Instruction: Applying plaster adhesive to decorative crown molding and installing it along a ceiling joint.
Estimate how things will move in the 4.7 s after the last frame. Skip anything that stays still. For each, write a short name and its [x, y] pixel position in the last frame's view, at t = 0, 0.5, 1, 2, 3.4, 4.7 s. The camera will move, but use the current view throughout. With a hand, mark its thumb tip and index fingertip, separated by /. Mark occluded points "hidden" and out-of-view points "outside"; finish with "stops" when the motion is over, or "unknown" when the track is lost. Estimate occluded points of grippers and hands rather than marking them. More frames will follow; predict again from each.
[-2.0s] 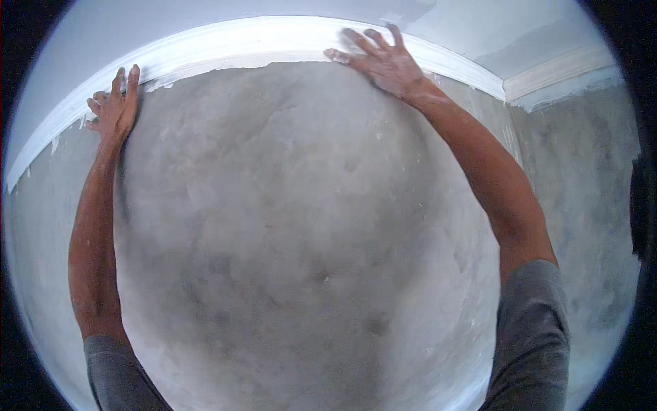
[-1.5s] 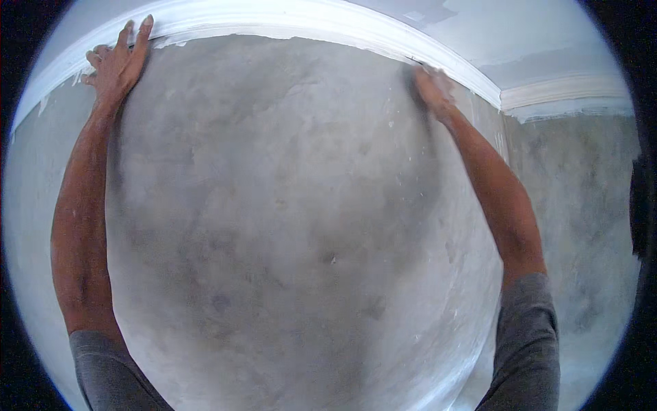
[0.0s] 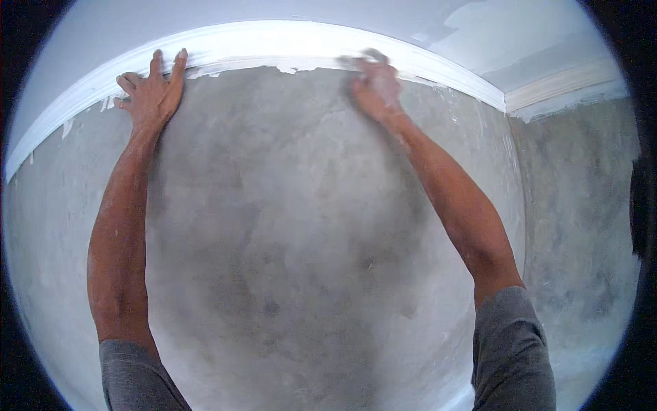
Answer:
white crown molding strip: [275, 40] [261, 41] [244, 43] [158, 58] [168, 54] [166, 53]
left hand: [184, 58]/[152, 53] [189, 55]/[156, 50] [191, 54]/[157, 50] [117, 99]/[115, 78] [105, 104]/[106, 83] [102, 113]/[102, 87]
right hand: [345, 79]/[347, 58] [354, 38]/[336, 27] [404, 49]/[395, 29] [276, 65]/[264, 34] [125, 102]/[125, 91] [180, 39]/[185, 35]

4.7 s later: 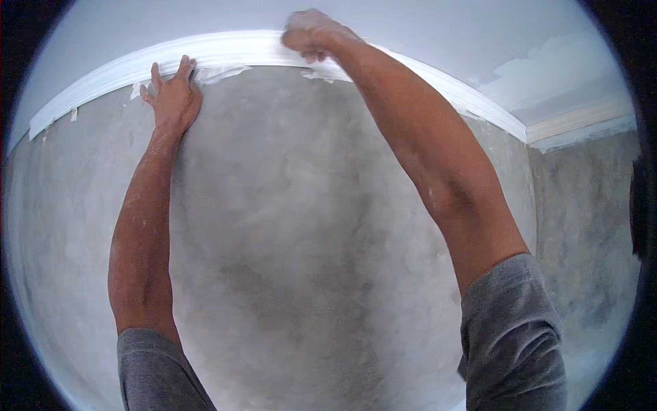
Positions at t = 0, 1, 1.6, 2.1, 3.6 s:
white crown molding strip: [275, 47] [282, 46] [300, 49] [280, 50] [294, 55]
right hand: [297, 39]/[294, 37] [312, 51]/[334, 48] [466, 102]/[464, 88] [332, 81]/[311, 69] [411, 95]/[391, 80]

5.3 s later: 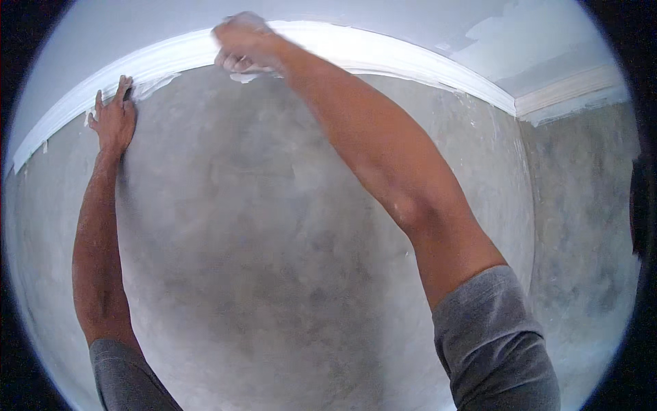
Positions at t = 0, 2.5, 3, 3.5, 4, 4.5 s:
white crown molding strip: [210, 47] [335, 48] [269, 55] [153, 94] [422, 75] [431, 75]
left hand: [144, 79]/[147, 51] [224, 62]/[193, 43] unknown
right hand: [261, 19]/[264, 17] [437, 73]/[452, 59] unknown

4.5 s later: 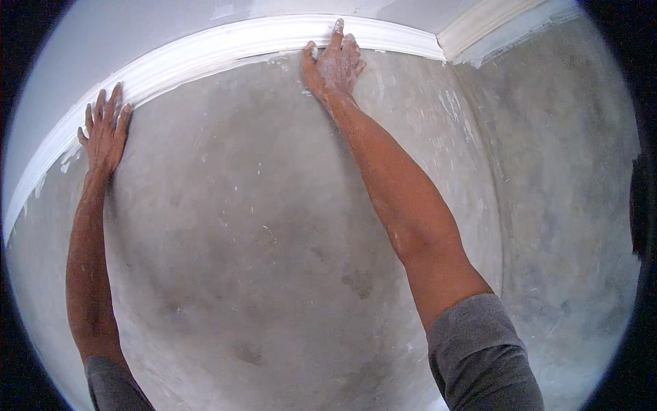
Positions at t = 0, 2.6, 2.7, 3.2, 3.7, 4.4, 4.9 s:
white crown molding strip: [210, 49] [80, 146] [98, 120] [296, 45] [283, 45] [307, 45] [314, 46]

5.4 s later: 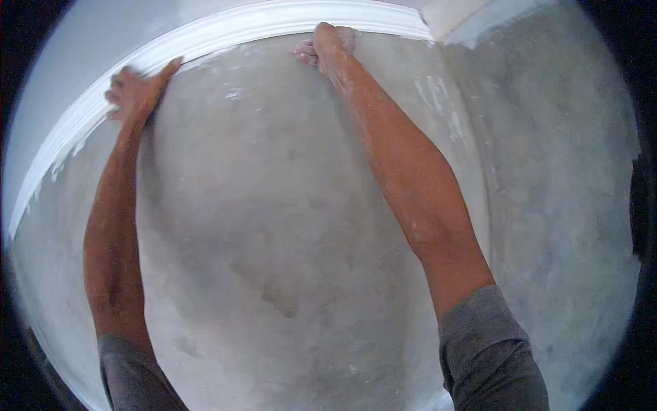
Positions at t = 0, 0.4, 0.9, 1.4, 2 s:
white crown molding strip: [210, 34] [163, 54] [126, 74] [103, 90] [157, 58]
left hand: [176, 65]/[123, 72] [133, 66]/[120, 70] [106, 81]/[122, 71] [111, 81]/[126, 73] [116, 86]/[117, 77]
right hand: [323, 27]/[317, 33] [239, 40]/[244, 48] [134, 90]/[139, 100] [162, 34]/[162, 42] [281, 18]/[254, 7]

